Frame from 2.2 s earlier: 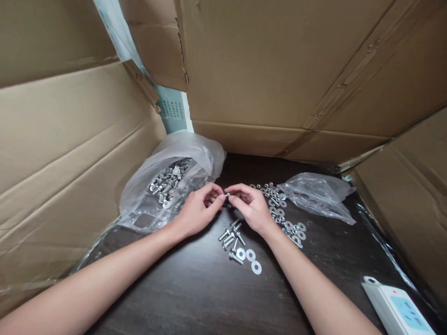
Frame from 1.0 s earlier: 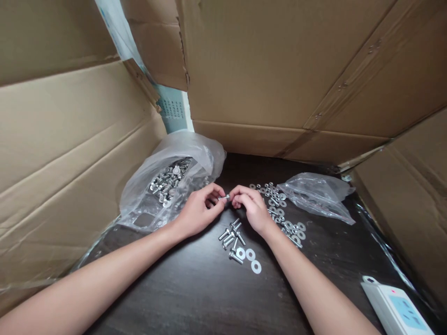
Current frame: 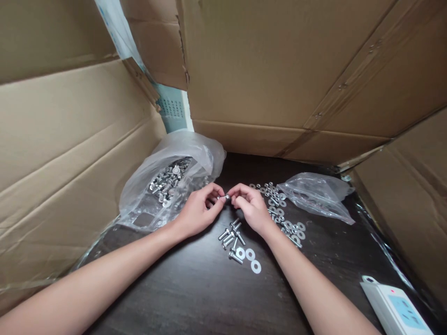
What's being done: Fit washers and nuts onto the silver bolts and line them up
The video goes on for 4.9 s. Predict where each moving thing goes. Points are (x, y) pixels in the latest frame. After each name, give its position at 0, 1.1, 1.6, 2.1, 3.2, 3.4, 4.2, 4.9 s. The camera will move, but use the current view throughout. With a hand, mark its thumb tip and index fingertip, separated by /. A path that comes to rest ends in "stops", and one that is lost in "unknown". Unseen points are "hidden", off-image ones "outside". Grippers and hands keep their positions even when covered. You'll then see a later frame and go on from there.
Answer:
right hand: (235, 200)/(229, 198) (226, 198)/(227, 199) (228, 195)/(229, 198) (227, 195)/(230, 203) (235, 204)/(235, 213) (235, 203)/(235, 212) (234, 202)/(232, 204) (230, 196)/(230, 201)

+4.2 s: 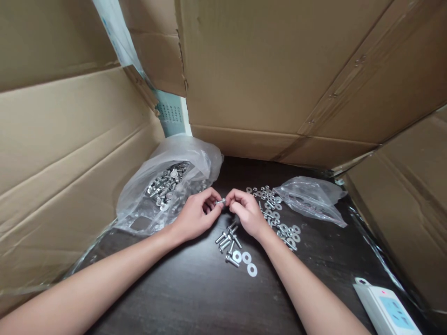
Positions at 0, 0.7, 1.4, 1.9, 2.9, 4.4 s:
right hand: (231, 205)/(229, 207) (227, 199)/(227, 204) (227, 195)/(230, 206) (226, 198)/(228, 208) (226, 199)/(226, 208) (226, 203)/(226, 212)

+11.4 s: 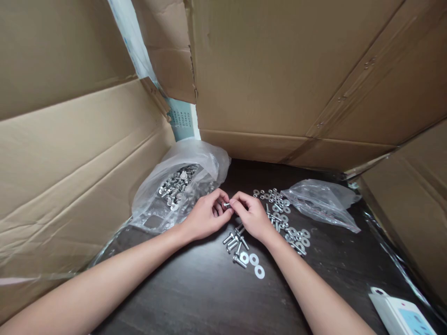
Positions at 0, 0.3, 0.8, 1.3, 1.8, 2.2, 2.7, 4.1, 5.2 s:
right hand: (230, 200)/(232, 209) (234, 194)/(239, 212) (232, 201)/(234, 211) (236, 192)/(235, 207) (234, 203)/(234, 211) (232, 195)/(241, 213) (235, 204)/(235, 207) stops

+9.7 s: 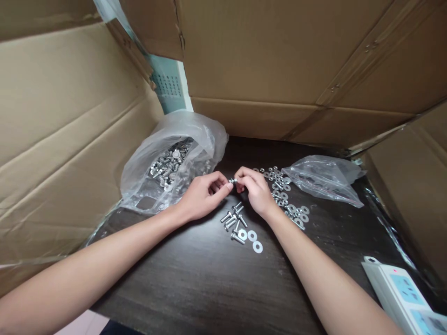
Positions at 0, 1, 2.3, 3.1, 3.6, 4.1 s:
right hand: (239, 179)/(240, 187) (231, 176)/(241, 192) (231, 175)/(235, 189) (231, 174)/(238, 190) (233, 179)/(235, 188) (233, 179)/(237, 190)

